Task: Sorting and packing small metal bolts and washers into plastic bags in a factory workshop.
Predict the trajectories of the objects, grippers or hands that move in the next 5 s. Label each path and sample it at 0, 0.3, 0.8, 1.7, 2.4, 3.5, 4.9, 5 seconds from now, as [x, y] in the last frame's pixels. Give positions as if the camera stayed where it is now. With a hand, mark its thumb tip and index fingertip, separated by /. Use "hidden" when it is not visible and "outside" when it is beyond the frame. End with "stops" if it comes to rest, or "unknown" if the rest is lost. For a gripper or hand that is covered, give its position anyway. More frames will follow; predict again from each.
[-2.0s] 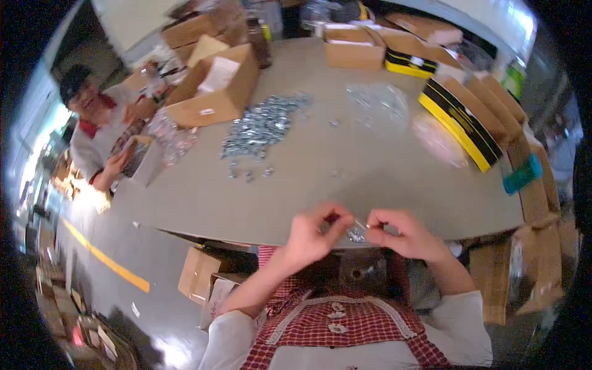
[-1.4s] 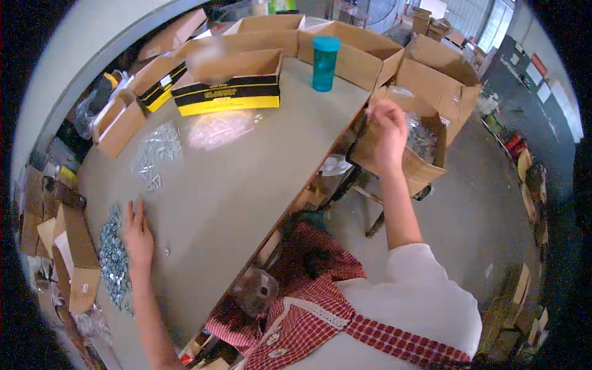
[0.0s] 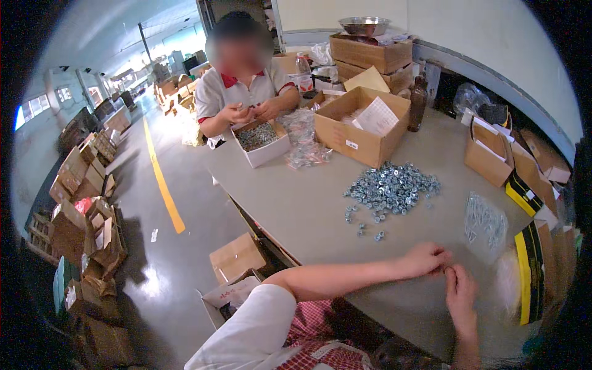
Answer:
small clear zip bag: hidden hidden hidden [519, 275] [456, 264] [437, 290] [441, 277] [454, 271]
small bunch of silver washers: hidden [428, 268] hidden hidden hidden [423, 232] stops
left hand: [450, 255]/[442, 265] [434, 240]/[431, 220] [439, 264]/[446, 245] [424, 249]/[433, 232] [454, 267]/[454, 263] [447, 283]/[441, 277] [443, 271]/[434, 273] [446, 258]/[442, 265]
right hand: [448, 276]/[450, 268] [459, 263]/[455, 255] [546, 272]/[552, 264] [519, 272]/[520, 273] [468, 276]/[466, 270] [436, 292]/[438, 290] [448, 288]/[449, 282] [451, 286]/[454, 280]

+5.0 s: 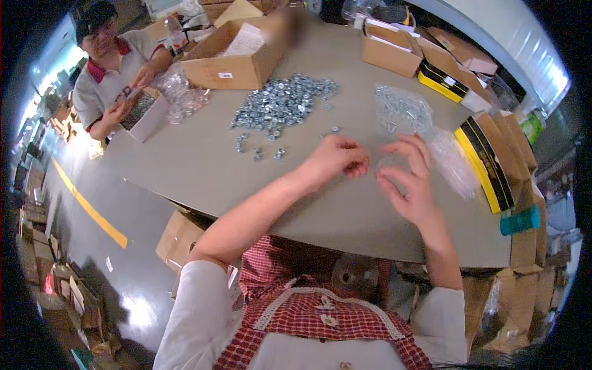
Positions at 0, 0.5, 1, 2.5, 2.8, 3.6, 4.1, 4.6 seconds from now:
small clear zip bag: [379, 166] [355, 189] [275, 220] hidden hidden hidden hidden hidden
small bunch of silver screws: hidden hidden hidden hidden [388, 127] [391, 134] [377, 196] [369, 275]
left hand: [365, 155]/[364, 163] [337, 176]/[335, 173] [292, 219]/[278, 212] [352, 289]/[346, 270] [362, 288]/[352, 275] [355, 280]/[357, 261] [357, 284]/[354, 268] [356, 276]/[357, 259]
right hand: [383, 183]/[383, 175] [381, 222]/[367, 204] [315, 180]/[307, 164] [349, 248]/[345, 278] [378, 164]/[380, 155] [400, 130]/[392, 125] [380, 189]/[372, 192] [382, 263]/[375, 265]

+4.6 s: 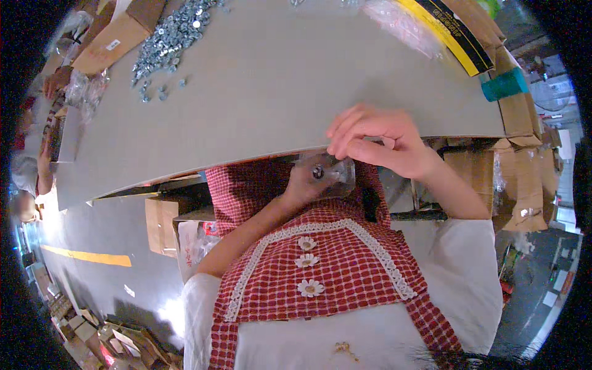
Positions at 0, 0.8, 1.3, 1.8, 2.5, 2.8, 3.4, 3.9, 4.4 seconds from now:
small clear zip bag: hidden [249, 197] [275, 97] [287, 108] [501, 134] hidden hidden hidden hidden
small clear zip bag: hidden hidden hidden hidden hidden hidden [409, 67] [325, 81] [274, 63]
left hand: [337, 178]/[330, 158] [285, 204]/[274, 178] [262, 95]/[264, 88] [273, 76]/[276, 82] [314, 68]/[313, 65] [320, 77]/[321, 69] [345, 90]/[348, 84] [315, 88]/[323, 92] [240, 43]/[231, 44]
right hand: [354, 149]/[346, 155] [278, 196]/[265, 191] [290, 81]/[288, 76] [288, 82]/[292, 82] [515, 143]/[510, 147] [496, 115]/[495, 109] [421, 93]/[421, 84] [339, 84]/[334, 79] [294, 65]/[305, 70]

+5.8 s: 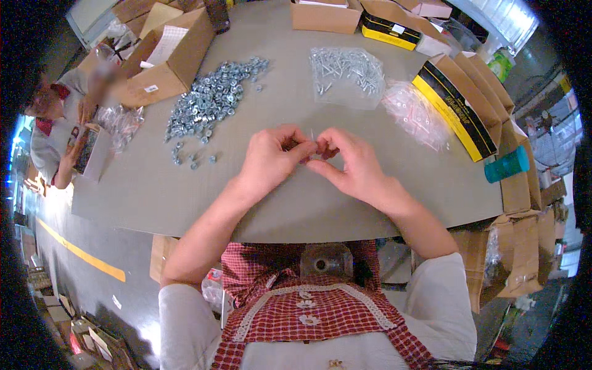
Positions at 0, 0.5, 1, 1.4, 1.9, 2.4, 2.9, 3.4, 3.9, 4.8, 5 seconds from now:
left hand: [309, 147]/[304, 150] [312, 147]/[310, 146] [308, 145]/[308, 144] [309, 154]/[310, 149] [311, 154]/[311, 149] [308, 147]/[308, 141] [310, 140]/[309, 140] [301, 134]/[306, 137] [309, 145]/[310, 148] [308, 150]/[310, 150] [308, 151]/[310, 152]
right hand: [311, 164]/[320, 146] [323, 150]/[317, 143] [317, 157]/[315, 144] [321, 158]/[319, 145] [323, 157]/[321, 144] [324, 158]/[318, 141] [322, 155]/[316, 132] [321, 158]/[313, 135] [318, 152]/[317, 139] [315, 166]/[312, 146] [314, 167]/[311, 147]

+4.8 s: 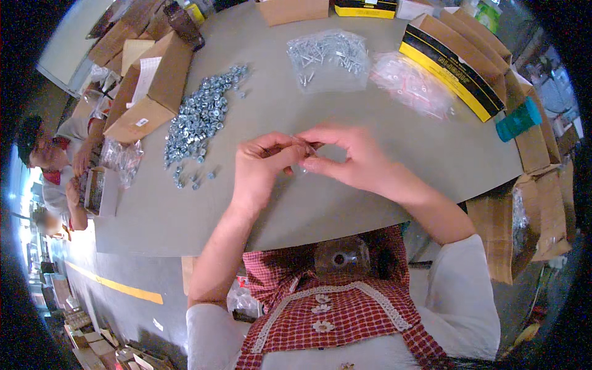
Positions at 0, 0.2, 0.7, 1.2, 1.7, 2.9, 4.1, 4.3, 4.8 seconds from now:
small clear zip bag: [303, 155] [302, 156] [307, 152] [306, 153] [306, 156] [301, 163] [244, 210] [215, 226] [303, 267]
small bunch of silver washers: hidden hidden hidden hidden hidden hidden hidden [207, 128] [247, 140]
left hand: [298, 148]/[301, 148] [300, 149]/[302, 149] [302, 150]/[302, 148] [299, 156]/[294, 159] [305, 149]/[303, 155] [290, 152]/[287, 157] [234, 200]/[218, 191] [233, 220]/[213, 221] [324, 279]/[310, 266]
right hand: [307, 164]/[300, 144] [307, 165]/[300, 145] [313, 152]/[308, 143] [317, 151]/[319, 143] [311, 159]/[316, 149] [317, 161]/[311, 147] [278, 225]/[251, 210] [211, 147]/[204, 127] [267, 192]/[245, 151]

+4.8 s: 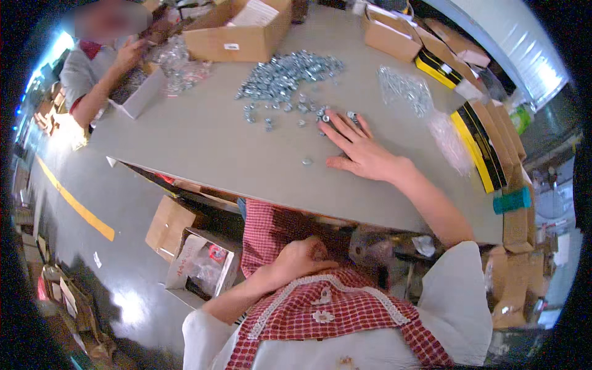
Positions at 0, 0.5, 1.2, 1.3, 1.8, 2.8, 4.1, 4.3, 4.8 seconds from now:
small bunch of silver washers: [333, 117] [367, 144] [381, 174] [384, 233] hidden hidden hidden hidden hidden
small bunch of silver screws: hidden hidden hidden hidden [390, 96] [394, 144] [356, 246] hidden hidden
left hand: [336, 266]/[321, 253] [365, 265]/[358, 247] [366, 273]/[361, 255] [365, 266]/[361, 248] [360, 258]/[358, 240] [363, 255]/[357, 241] [358, 256]/[360, 241] [364, 256]/[370, 238] [332, 260]/[330, 249]
right hand: [328, 167]/[325, 125] [384, 165]/[381, 139] [384, 164]/[367, 173] [393, 208]/[371, 225] [373, 110]/[389, 92] [412, 129]/[409, 118] [380, 271]/[366, 254] [384, 265]/[377, 246] [372, 264]/[360, 252]

